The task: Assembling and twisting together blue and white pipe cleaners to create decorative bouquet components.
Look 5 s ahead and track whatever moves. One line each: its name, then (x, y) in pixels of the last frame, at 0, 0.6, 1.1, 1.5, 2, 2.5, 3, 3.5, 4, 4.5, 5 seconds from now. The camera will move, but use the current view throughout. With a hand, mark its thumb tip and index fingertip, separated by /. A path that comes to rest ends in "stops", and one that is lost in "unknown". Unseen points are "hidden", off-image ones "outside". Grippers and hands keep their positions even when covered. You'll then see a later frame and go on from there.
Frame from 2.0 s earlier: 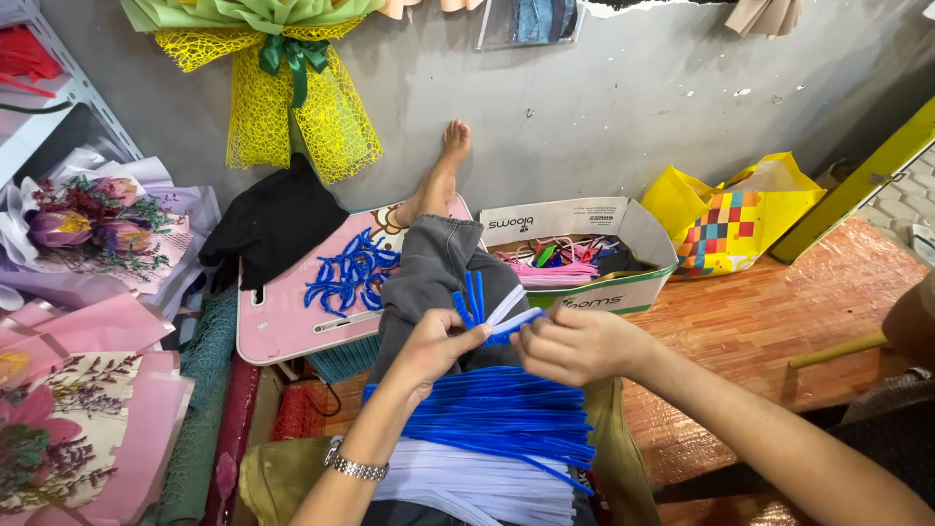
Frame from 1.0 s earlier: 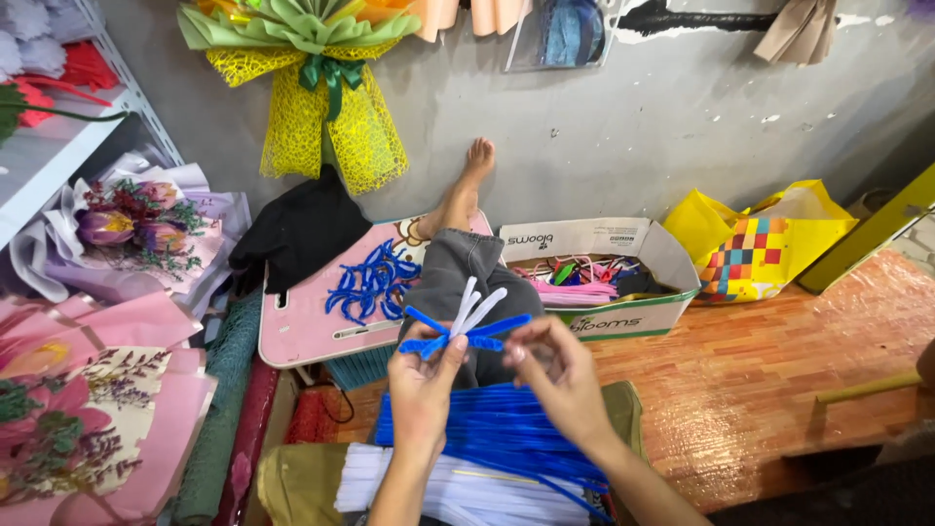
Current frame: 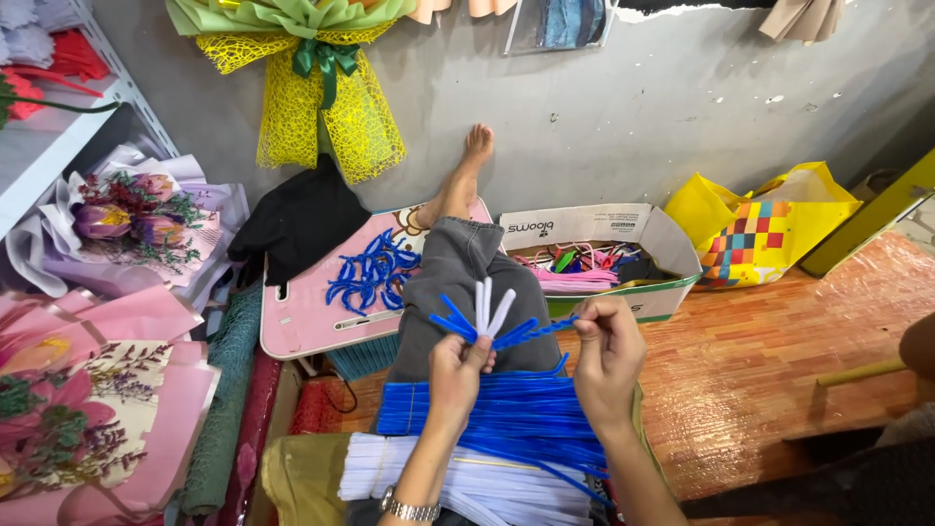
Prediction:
blue and white pipe cleaner bunch: (486, 330) (491, 333) (531, 355) (507, 330) (552, 355) (528, 345) (539, 360) (589, 437) (511, 346) (490, 339) (512, 353)
left hand: (487, 334)/(490, 349) (490, 339)/(491, 351) (533, 363)/(533, 377) (504, 347)/(501, 343) (529, 375)/(535, 347) (512, 356)/(519, 343) (513, 361)/(509, 380) (583, 448)/(571, 442) (507, 347)/(496, 350) (488, 346)/(490, 337) (516, 361)/(521, 352)
right hand: (587, 314)/(582, 324) (592, 315)/(594, 327) (630, 312)/(635, 317) (660, 336)/(650, 336) (573, 362)/(574, 355) (568, 353)/(575, 358) (654, 307)/(655, 334) (657, 304)/(647, 323) (625, 300)/(609, 261) (515, 351)/(482, 317) (532, 357)/(502, 355)

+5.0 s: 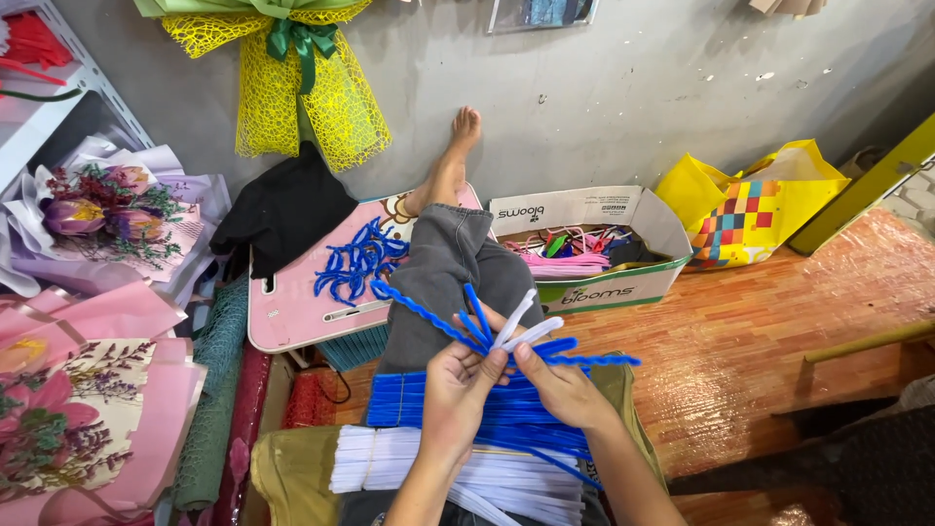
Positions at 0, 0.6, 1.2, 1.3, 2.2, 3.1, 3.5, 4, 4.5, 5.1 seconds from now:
blue and white pipe cleaner bunch: (500, 342) (517, 352) (514, 356) (517, 361) (533, 362) (542, 359) (534, 355) (544, 363) (550, 359) (552, 364)
left hand: (504, 349)/(509, 341) (527, 365)/(531, 384) (527, 370)/(529, 370) (534, 376)/(534, 381) (532, 384)/(534, 408) (524, 364)/(529, 379) (522, 361)/(526, 362) (532, 368)/(538, 377) (533, 375)/(536, 383) (538, 391)/(546, 385)
right hand: (520, 346)/(490, 344) (545, 339)/(483, 298) (541, 344)/(482, 303) (541, 345)/(482, 306) (518, 364)/(468, 329) (521, 363)/(480, 305) (528, 350)/(477, 302) (521, 365)/(476, 317) (525, 359)/(476, 322) (527, 368)/(476, 334)

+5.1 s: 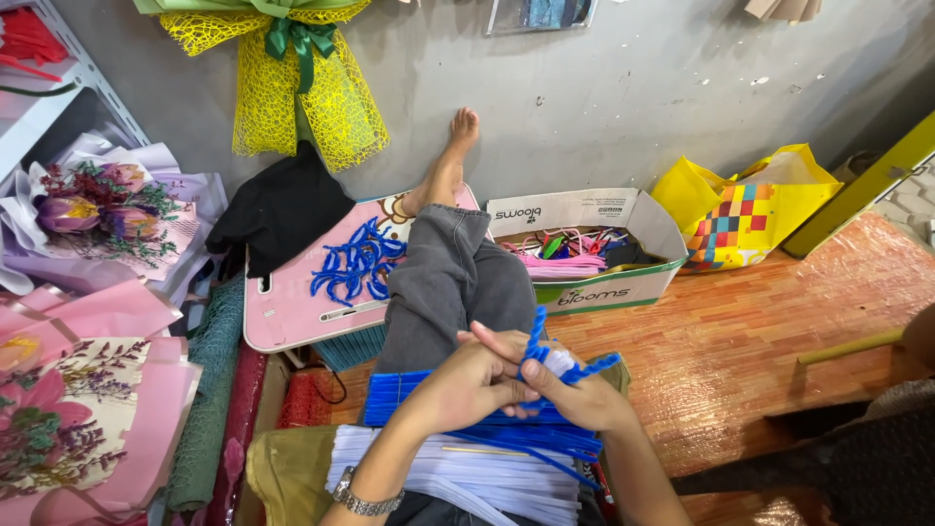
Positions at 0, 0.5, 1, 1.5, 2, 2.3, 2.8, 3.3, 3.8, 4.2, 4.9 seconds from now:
blue and white pipe cleaner bunch: (551, 362) (562, 363) (556, 356) (558, 367) (563, 354) (564, 351) (564, 362) (579, 360) (597, 357) (600, 363) (562, 343)
left hand: (537, 389)/(545, 383) (546, 373)/(549, 379) (538, 358)/(535, 365) (536, 369)/(537, 368) (549, 375)/(555, 360) (548, 356)/(562, 350) (550, 361)/(561, 374) (543, 368)/(536, 397) (572, 390)/(537, 382) (538, 362)/(537, 386) (531, 345)/(524, 363)
right hand: (527, 366)/(476, 332) (541, 368)/(493, 307) (550, 348)/(501, 288) (551, 372)/(485, 310) (553, 344)/(502, 295) (555, 340)/(513, 284) (561, 346)/(509, 291) (599, 322)/(539, 273) (625, 315)/(563, 263) (626, 330)/(568, 266) (540, 348)/(503, 299)

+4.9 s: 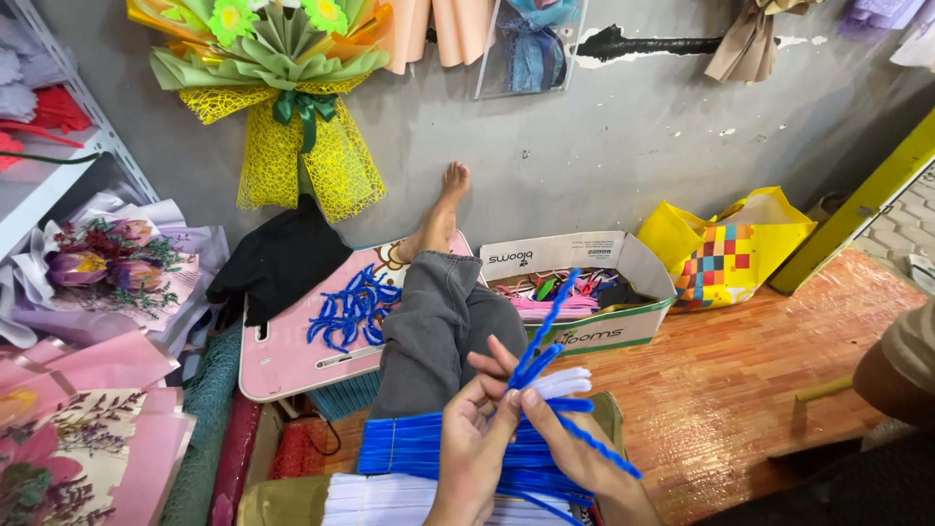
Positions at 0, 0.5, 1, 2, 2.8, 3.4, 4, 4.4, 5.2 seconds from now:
blue and white pipe cleaner bunch: (546, 386) (548, 389) (547, 397) (562, 404) (549, 399) (561, 398) (567, 400) (568, 395) (558, 389)
left hand: (518, 388)/(513, 406) (543, 423)/(548, 416) (538, 423)/(542, 446) (533, 404)/(541, 404) (526, 399)/(532, 396) (546, 419)/(553, 407) (548, 419)/(553, 439) (553, 439)/(527, 426) (532, 397)/(533, 400)
right hand: (524, 391)/(489, 344) (542, 393)/(486, 362) (567, 399)/(497, 348) (544, 399)/(488, 357) (537, 392)/(495, 338) (537, 398)/(488, 357) (544, 390)/(494, 347) (569, 365)/(525, 319) (577, 374)/(524, 317)

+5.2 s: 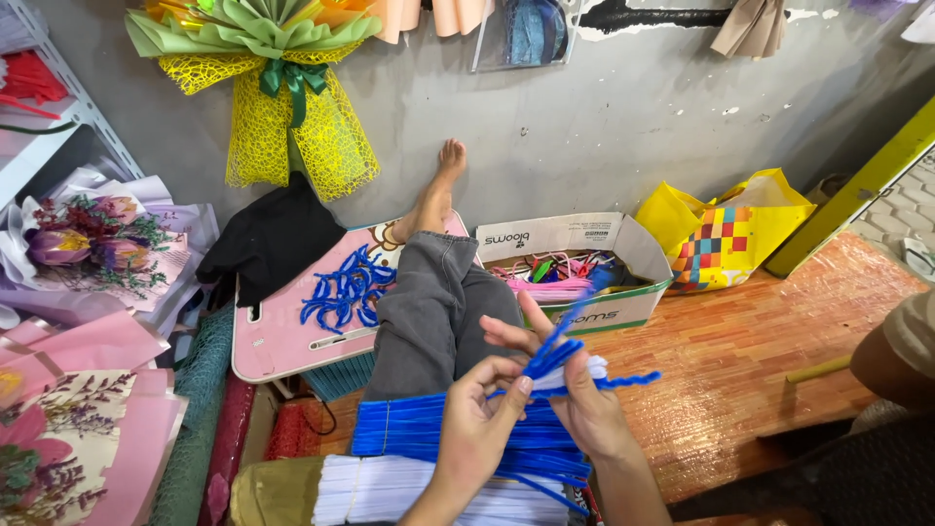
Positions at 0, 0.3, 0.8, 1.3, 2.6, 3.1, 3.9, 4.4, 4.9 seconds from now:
blue and white pipe cleaner bunch: (557, 371) (540, 367) (540, 370) (559, 381) (553, 369) (548, 372) (526, 399) (496, 405) (504, 408)
left hand: (529, 379)/(530, 381) (510, 368)/(516, 379) (518, 374)/(525, 370) (535, 405)/(529, 399) (527, 373)/(531, 376) (524, 381)/(523, 384) (508, 367)/(504, 399) (505, 377)/(492, 411) (524, 412)/(527, 376)
right hand: (578, 356)/(523, 297) (562, 362)/(505, 309) (567, 355)/(499, 312) (550, 375)/(495, 337) (573, 352)/(514, 300) (565, 361)/(503, 310) (542, 376)/(490, 339) (525, 408)/(521, 365) (547, 401)/(535, 393)

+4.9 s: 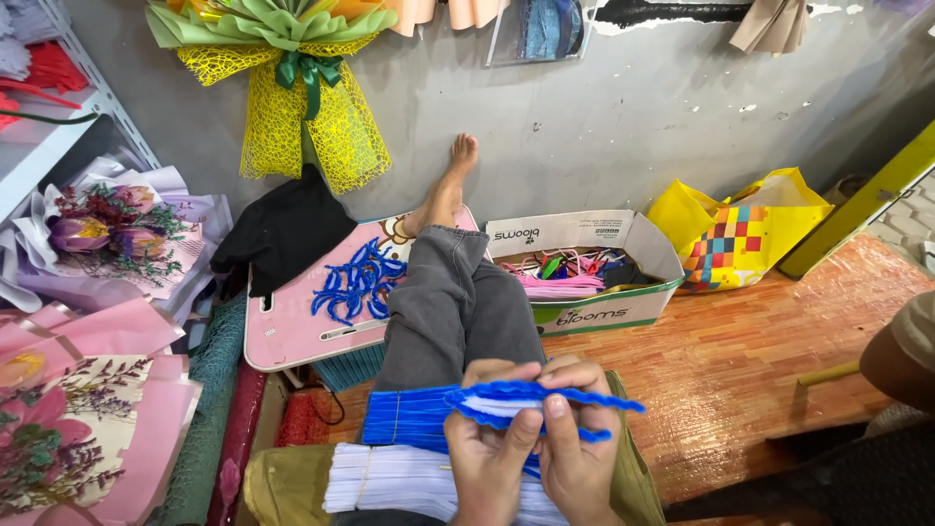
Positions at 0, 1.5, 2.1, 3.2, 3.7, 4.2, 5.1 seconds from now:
blue and white pipe cleaner bunch: (514, 403) (503, 388) (501, 389) (501, 384) (503, 384) (512, 392) (507, 387)
left hand: (535, 407)/(539, 372) (517, 373)/(513, 373) (513, 372)/(513, 373) (512, 369)/(507, 366) (516, 369)/(512, 369) (534, 382)/(527, 376) (529, 380)/(521, 384)
right hand: (558, 398)/(546, 389) (530, 408)/(545, 365) (533, 406)/(548, 358) (532, 387)/(543, 376) (537, 384)/(548, 373) (557, 369)/(555, 374) (547, 382)/(541, 374)

